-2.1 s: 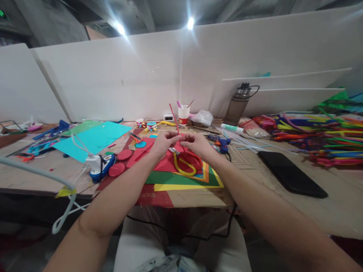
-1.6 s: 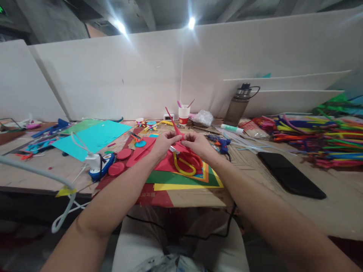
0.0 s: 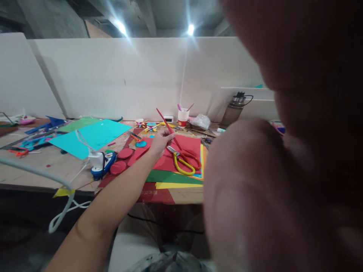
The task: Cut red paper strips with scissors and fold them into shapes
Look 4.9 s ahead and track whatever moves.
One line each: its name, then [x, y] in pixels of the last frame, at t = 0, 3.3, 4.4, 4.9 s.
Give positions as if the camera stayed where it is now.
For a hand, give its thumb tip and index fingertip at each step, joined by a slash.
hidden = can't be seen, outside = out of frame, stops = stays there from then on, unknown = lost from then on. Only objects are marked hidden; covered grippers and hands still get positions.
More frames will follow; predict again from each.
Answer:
red paper strip: hidden [167, 126] [162, 123] [157, 120]

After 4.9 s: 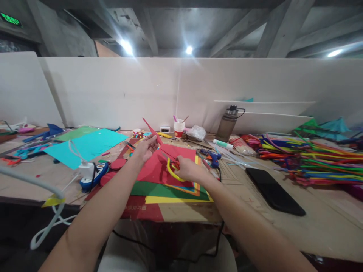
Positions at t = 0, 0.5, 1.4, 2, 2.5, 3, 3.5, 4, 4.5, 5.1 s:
scissors with yellow and red handles: [174, 166] [175, 164] [179, 158] stops
left hand: [156, 137]/[154, 135] [151, 133]/[149, 133] [155, 134]/[153, 135] [156, 134]/[154, 135] [156, 134]/[153, 135] [156, 134]/[153, 135] [155, 132]/[153, 134] stops

